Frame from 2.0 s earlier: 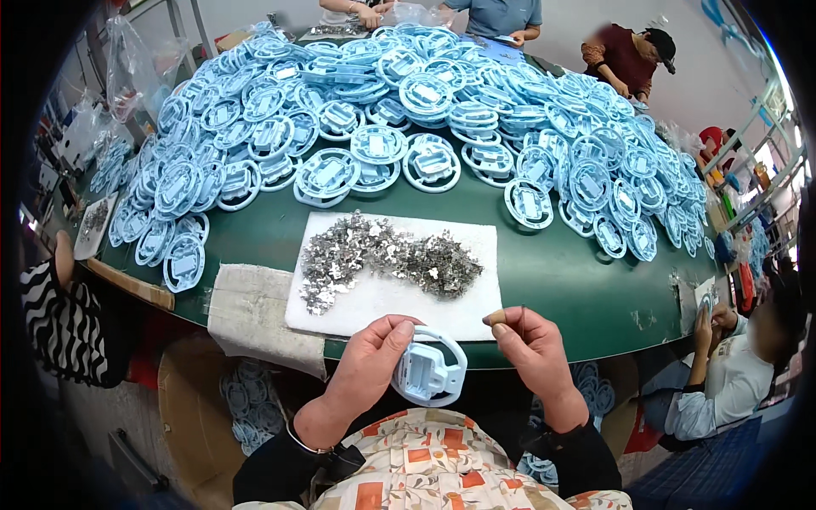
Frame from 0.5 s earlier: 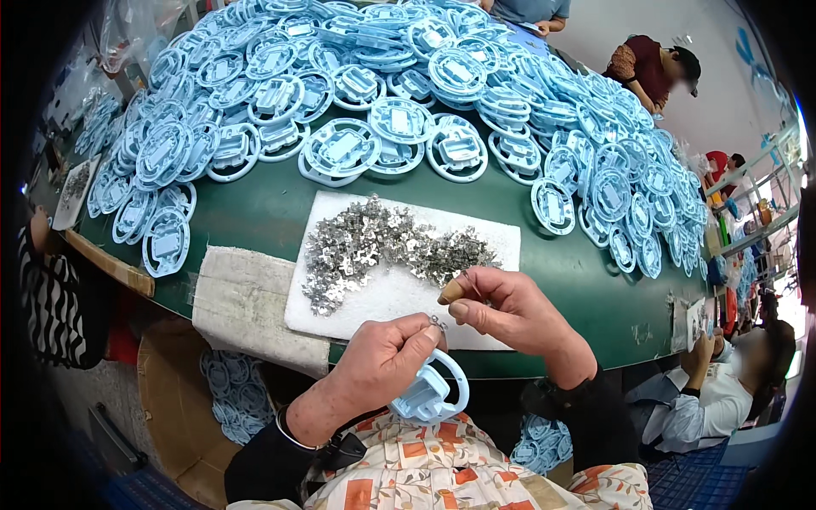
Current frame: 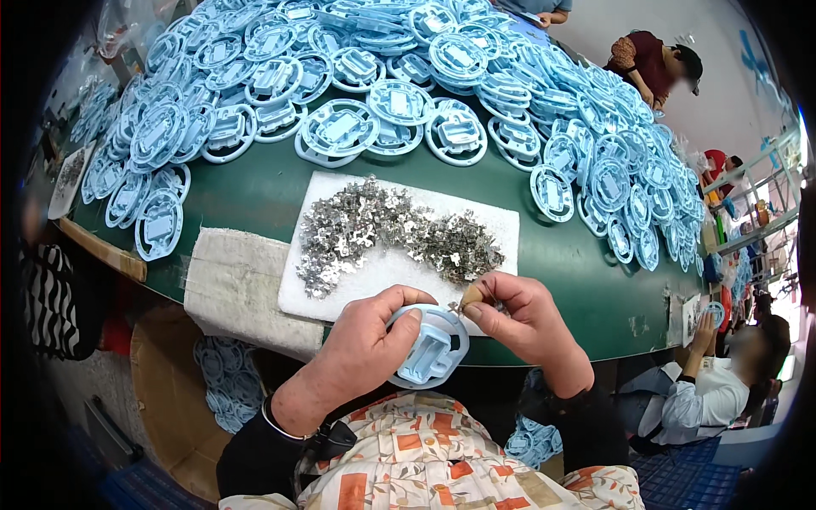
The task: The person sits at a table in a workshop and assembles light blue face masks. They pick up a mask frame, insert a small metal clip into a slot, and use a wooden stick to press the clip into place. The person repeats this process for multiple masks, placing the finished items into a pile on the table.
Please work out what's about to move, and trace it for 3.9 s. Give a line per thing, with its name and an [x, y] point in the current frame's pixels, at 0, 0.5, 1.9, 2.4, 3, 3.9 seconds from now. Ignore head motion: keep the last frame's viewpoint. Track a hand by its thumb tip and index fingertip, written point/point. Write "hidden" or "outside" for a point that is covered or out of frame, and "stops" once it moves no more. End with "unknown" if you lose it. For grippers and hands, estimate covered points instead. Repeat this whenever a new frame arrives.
thin metal pick tool: [486, 292] [456, 328] [441, 306] [462, 294] [450, 320] hidden
small metal clip: [455, 307] [446, 332] [427, 307] [433, 300] [438, 320] hidden
left hand: [416, 313]/[428, 312] [409, 300]/[414, 298] [431, 318]/[426, 311] [426, 311]/[421, 309] [407, 306]/[414, 298] [407, 303]/[414, 296]
right hand: [466, 313]/[464, 311] [454, 334]/[455, 322] [450, 318]/[454, 304] [444, 313]/[444, 308] [445, 328]/[449, 320] [464, 346]/[441, 314]

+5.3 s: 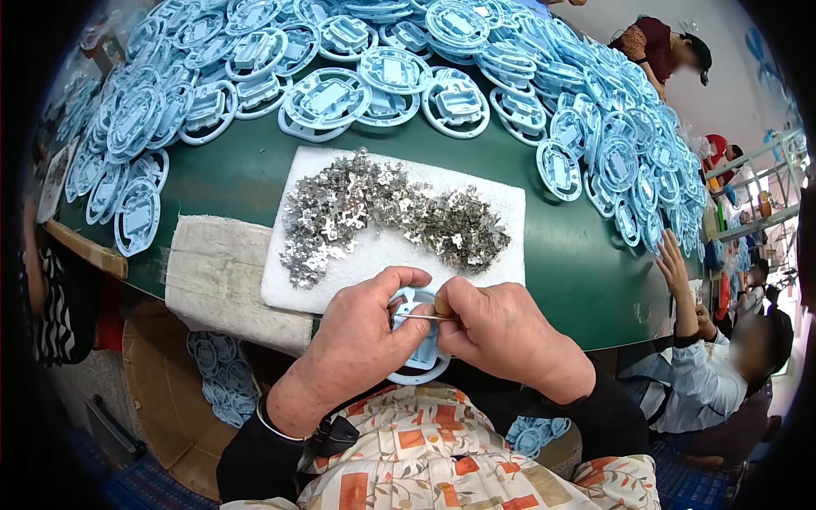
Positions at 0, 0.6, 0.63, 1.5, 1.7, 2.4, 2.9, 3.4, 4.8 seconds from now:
light blue round plastic frame: [416, 335] [420, 336] [421, 336] [419, 339] [418, 338] [420, 337] [419, 337] [414, 335] [445, 325]
thin metal pick tool: [425, 317] [456, 303] [457, 303] [449, 315] [453, 318] [462, 306] [451, 311] [440, 316] [482, 368]
left hand: [422, 311]/[421, 283] [414, 302]/[419, 285] [413, 301]/[418, 284] [409, 292]/[422, 282] [408, 292]/[422, 281] [409, 303]/[421, 286] [407, 299]/[421, 281] [413, 312]/[418, 283] [416, 305]/[431, 280]
right hand: [441, 325]/[455, 310] [454, 324]/[462, 309] [454, 324]/[463, 310] [455, 326]/[460, 316] [452, 327]/[458, 314] [471, 328]/[461, 300] [475, 348]/[448, 317] [477, 342]/[465, 309] [459, 376]/[459, 341]

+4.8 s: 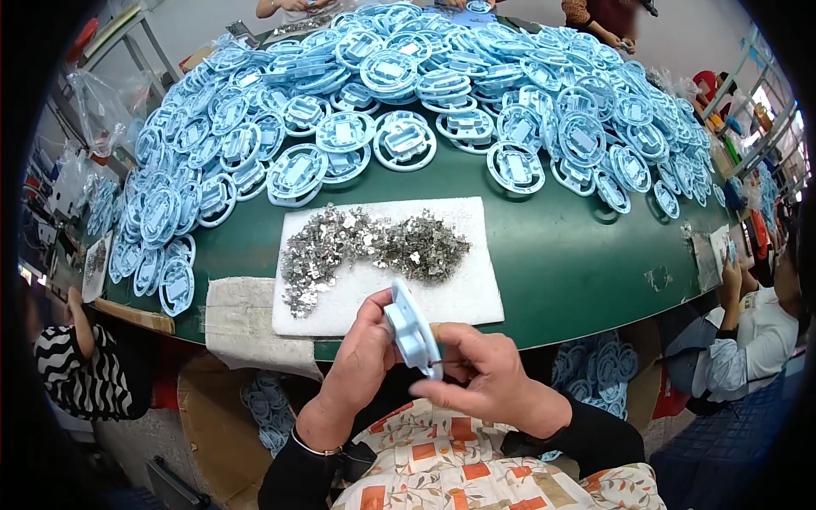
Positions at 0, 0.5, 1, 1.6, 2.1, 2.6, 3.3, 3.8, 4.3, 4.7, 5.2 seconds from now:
light blue round plastic frame: [413, 330] [412, 359] [403, 360] [405, 365] [406, 365] [405, 362] [402, 362] [403, 354] [397, 354] [393, 343] [397, 341]
thin metal pick tool: [446, 362] [433, 288] [422, 229] [334, 284] [337, 276] [365, 295] [341, 279] [397, 272] [409, 274] [438, 290] [417, 309]
small metal clip: hidden hidden hidden hidden hidden hidden hidden [383, 293] [393, 298] [413, 308] hidden
left hand: [387, 317]/[406, 296] [404, 343]/[407, 334] [392, 336]/[405, 331] [403, 339]/[408, 336] [405, 339]/[411, 335] [402, 336]/[408, 333] [394, 333]/[404, 330] [381, 300]/[405, 305] [384, 303]/[398, 304] [370, 306]/[385, 292] [368, 308]/[383, 292]
right hand: [425, 371]/[420, 340] [477, 304]/[474, 287] [423, 247]/[420, 237] [351, 288]/[347, 278] [350, 282]/[354, 271] [381, 301]/[382, 289] [354, 284]/[354, 277] [388, 293]/[388, 293] [396, 297]/[398, 295] [421, 313]/[424, 309] [412, 324]/[421, 316]

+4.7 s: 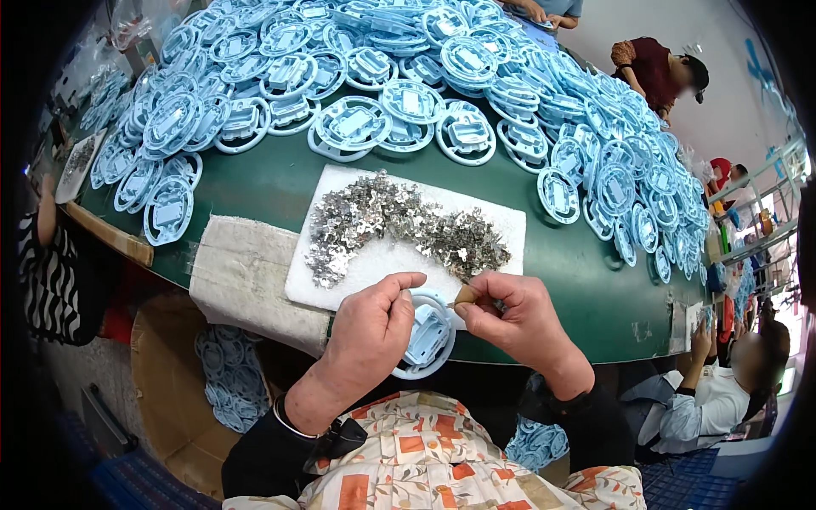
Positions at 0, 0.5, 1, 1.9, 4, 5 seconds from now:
light blue round plastic frame: [418, 335] [421, 333] [421, 331] [425, 332] [412, 392] [405, 362]
thin metal pick tool: [482, 293] [452, 306] [432, 310] hidden [485, 301] [507, 263]
left hand: [405, 292]/[419, 280] [401, 293]/[415, 279] [402, 292]/[416, 276] [403, 294]/[417, 277] [397, 372]/[427, 339] [393, 359]/[402, 320]
right hand: [459, 311]/[461, 307] [444, 320]/[456, 314] [448, 322]/[455, 312] [478, 343]/[452, 308] [461, 317]/[464, 310] [495, 275]/[496, 264]

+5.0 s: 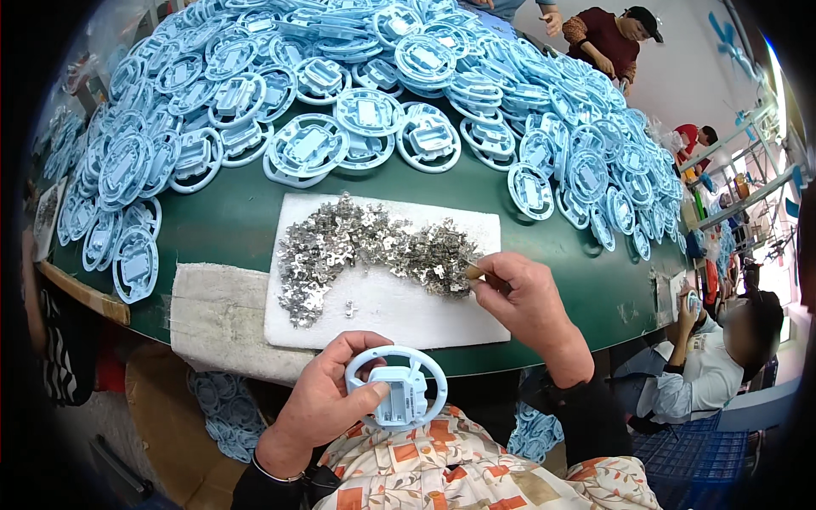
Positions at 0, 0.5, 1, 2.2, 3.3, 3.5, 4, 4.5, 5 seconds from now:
light blue round plastic frame: [396, 389] [401, 383] [427, 381] [422, 361] [443, 379] [437, 376] [408, 359] [332, 382] [206, 416]
thin metal pick tool: [486, 273] [425, 308] [481, 319] [450, 345] [482, 328] [506, 312] [463, 322] [522, 310] [541, 301]
small metal clip: [468, 286] [453, 307] [436, 331] [440, 343] hidden hidden hidden hidden hidden
left hand: [384, 389]/[386, 346] [394, 354]/[403, 338] [429, 332]/[433, 334] [412, 319]/[417, 317] [436, 367]/[448, 331] [419, 348]/[441, 324] [402, 344]/[442, 339] [290, 380]/[394, 354] [164, 409]/[174, 402]
right hand: [474, 286]/[474, 275] [436, 305]/[437, 297] [451, 334]/[450, 320] [456, 345]/[461, 333] [457, 344]/[449, 347] [470, 335]/[454, 340] [431, 344]/[434, 324] [496, 315]/[482, 323] [518, 301]/[505, 311]

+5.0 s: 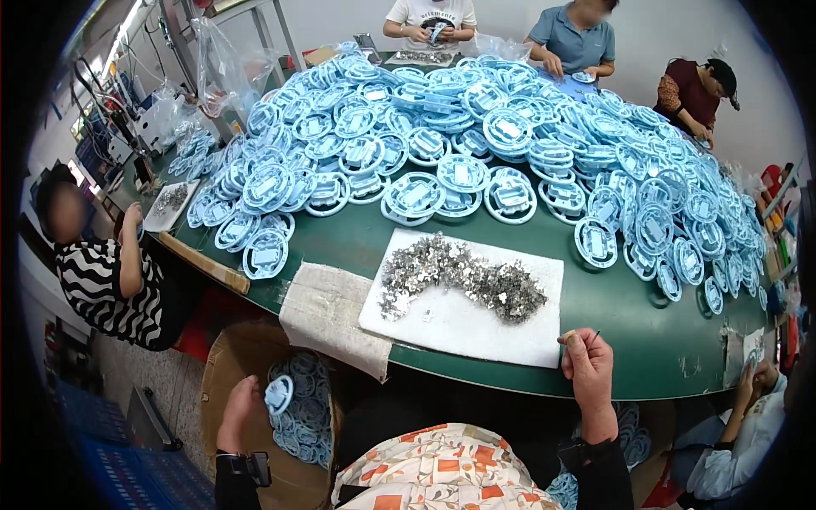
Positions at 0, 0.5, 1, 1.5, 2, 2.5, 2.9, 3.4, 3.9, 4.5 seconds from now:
light blue round plastic frame: [414, 195] [414, 195] [409, 195] [428, 397] [424, 359] [446, 350] [454, 340] [477, 357] [474, 358] hidden
thin metal pick tool: [594, 338] [590, 342] [604, 339] [444, 315] [488, 299] [490, 315] [539, 319] [540, 330] [510, 350] [516, 337]
small metal clip: [425, 310] [425, 310] [425, 310] [425, 310] [451, 316] [470, 328] [504, 331] [509, 339] hidden hidden
left hand: [243, 374]/[255, 374] [415, 221]/[419, 188] [384, 190]/[399, 181] [423, 367]/[440, 358] [433, 331]/[442, 325] [463, 329]/[458, 326] [448, 313]/[461, 303] [477, 345]/[480, 314] [476, 344]/[474, 321] unknown
right hand: [573, 335]/[562, 345] [570, 345]/[561, 353] [582, 339]/[563, 343] [452, 323]/[448, 311] [457, 314]/[463, 311] [483, 331]/[486, 328] [512, 338]/[512, 341] [515, 345]/[513, 344] [504, 351]/[508, 340] [518, 351]/[514, 331]

